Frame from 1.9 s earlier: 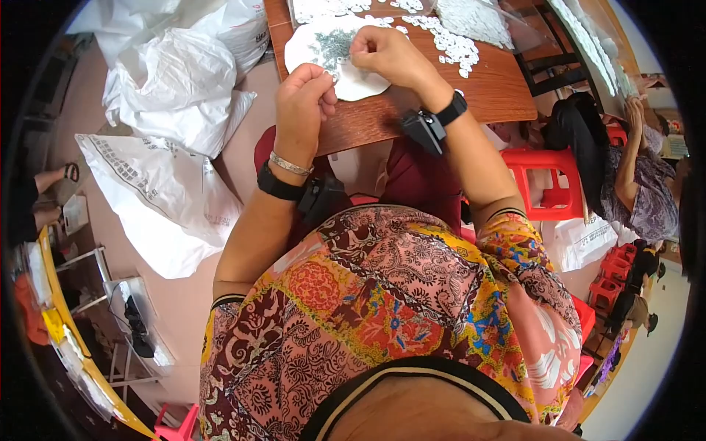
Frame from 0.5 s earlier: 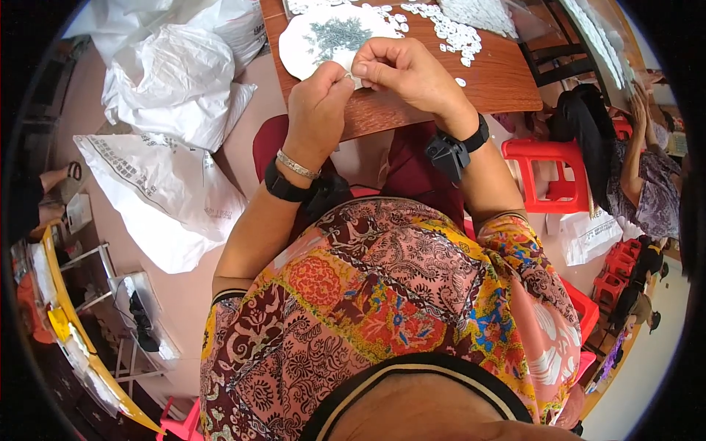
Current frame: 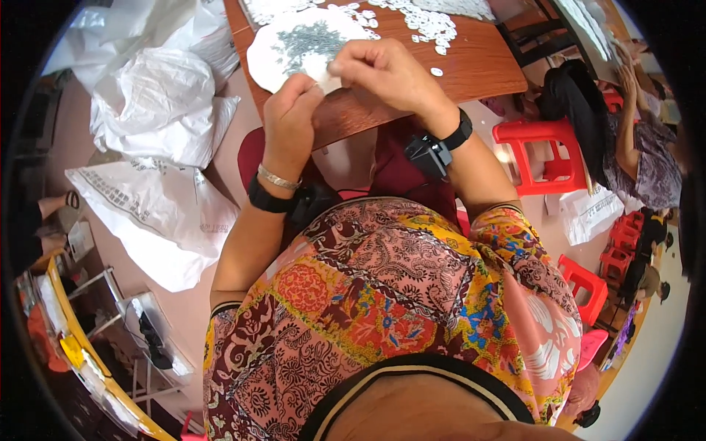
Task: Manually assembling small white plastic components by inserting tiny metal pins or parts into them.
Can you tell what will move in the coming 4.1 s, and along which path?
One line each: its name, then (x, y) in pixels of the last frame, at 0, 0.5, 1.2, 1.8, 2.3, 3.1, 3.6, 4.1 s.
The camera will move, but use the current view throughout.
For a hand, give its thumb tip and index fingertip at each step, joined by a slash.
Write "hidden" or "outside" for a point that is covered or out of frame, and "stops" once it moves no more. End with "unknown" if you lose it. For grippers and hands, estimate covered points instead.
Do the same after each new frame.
white plastic base piece: (319, 84) (312, 84) (303, 85) (312, 85) (323, 86) (337, 92) (340, 100) (318, 90)
left hand: (317, 89)/(320, 102) (306, 90)/(308, 102) (296, 83)/(300, 94) (307, 87)/(311, 97) (318, 88)/(320, 97) (331, 95)/(328, 102) (334, 100)/(331, 106) (310, 88)/(313, 101)
right hand: (340, 64)/(347, 72) (435, 65)/(440, 59) (352, 88)/(353, 82) (359, 68)/(349, 66) (345, 65)/(340, 72) (341, 82)/(343, 90) (339, 89)/(345, 91) (427, 58)/(429, 54)

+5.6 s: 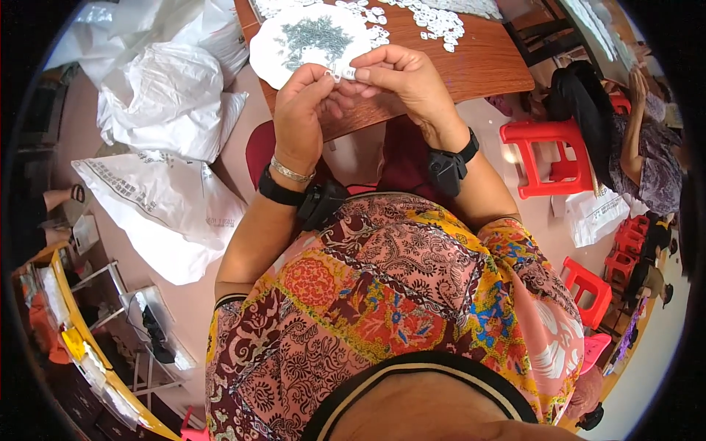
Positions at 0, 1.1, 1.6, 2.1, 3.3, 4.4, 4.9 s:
white plastic base piece: (332, 74) (348, 85) (348, 86) (347, 86) (345, 90) hidden hidden
left hand: (325, 74)/(338, 81) (341, 86)/(343, 99) (342, 86)/(343, 100) (340, 87)/(340, 101) (335, 80)/(346, 95) (319, 77)/(336, 86) (322, 82)/(337, 91)
right hand: (360, 72)/(351, 65) (364, 68)/(356, 61) (365, 70)/(355, 61) (362, 71)/(354, 63) (343, 103)/(339, 78) outside (425, 36)/(424, 30)

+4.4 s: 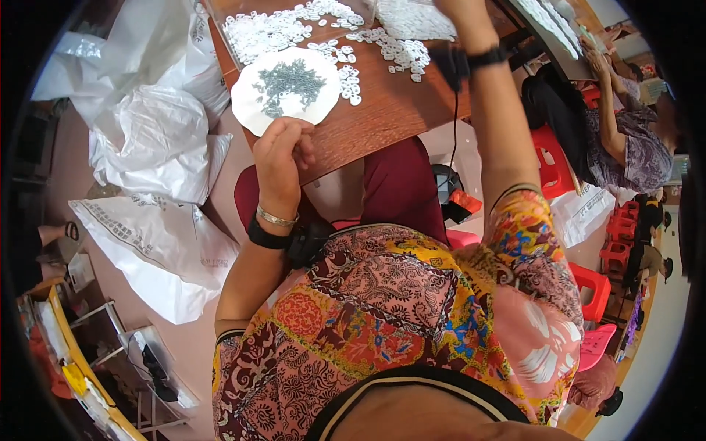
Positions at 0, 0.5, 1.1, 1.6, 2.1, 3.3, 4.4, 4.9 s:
white plastic base piece: hidden hidden hidden hidden hidden (270, 121) (285, 122) (305, 108)
left hand: (292, 126)/(308, 133) (296, 129)/(309, 137) (306, 133)/(319, 142) (303, 132)/(318, 141) (306, 131)/(323, 137) (266, 122)/(273, 129) (279, 121)/(288, 127) (301, 108)/(307, 118)
right hand: outside (390, 68)/(388, 63) (393, 65)/(388, 63) (396, 63)/(390, 61) (329, 107)/(329, 110) (300, 94)/(301, 93) (295, 89)/(292, 89) (316, 109)/(313, 107)

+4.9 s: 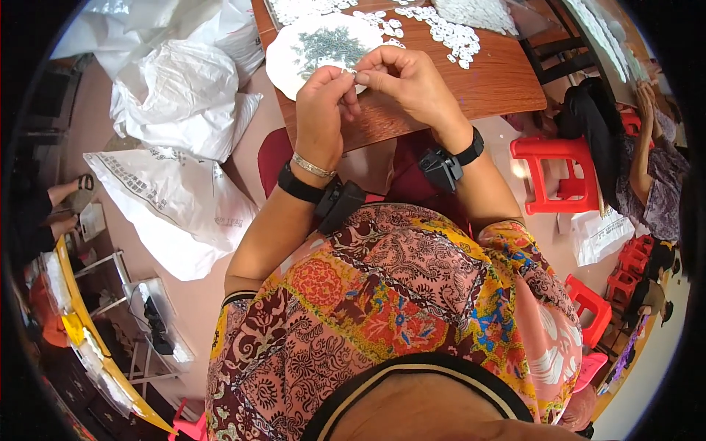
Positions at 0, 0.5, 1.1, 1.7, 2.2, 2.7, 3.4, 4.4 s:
white plastic base piece: (351, 75) (366, 81) (369, 89) (343, 81) (346, 89) (376, 64) (464, 52) (459, 56)
white oval plastic piece: hidden hidden hidden hidden (456, 64) (449, 43) (475, 41) (469, 46)
left hand: (346, 74)/(351, 85) (363, 84)/(368, 98) (364, 93)/(368, 106) (339, 85)/(344, 98) (343, 90)/(348, 105) (374, 64)/(379, 78) (461, 50)/(459, 65) (456, 55)/(457, 69)
right hand: (362, 78)/(358, 75) (381, 65)/(372, 65) (372, 82)/(374, 89) (470, 47)/(474, 48) (457, 65)/(463, 64) (452, 40)/(448, 33) (485, 47)/(477, 36) (478, 50)/(471, 41)

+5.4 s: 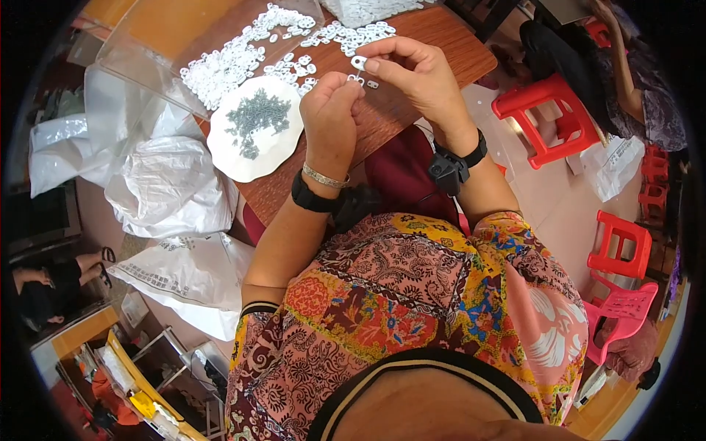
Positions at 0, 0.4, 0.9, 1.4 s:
white oval plastic piece: (360, 63) (351, 74) (343, 77) (345, 81)
left hand: (351, 81)/(360, 94) (347, 83)/(355, 98) (337, 87)/(349, 101) (334, 87)/(347, 102)
right hand: (370, 64)/(361, 55) (361, 74)/(349, 65) (352, 97)/(335, 72) (358, 99)/(337, 75)

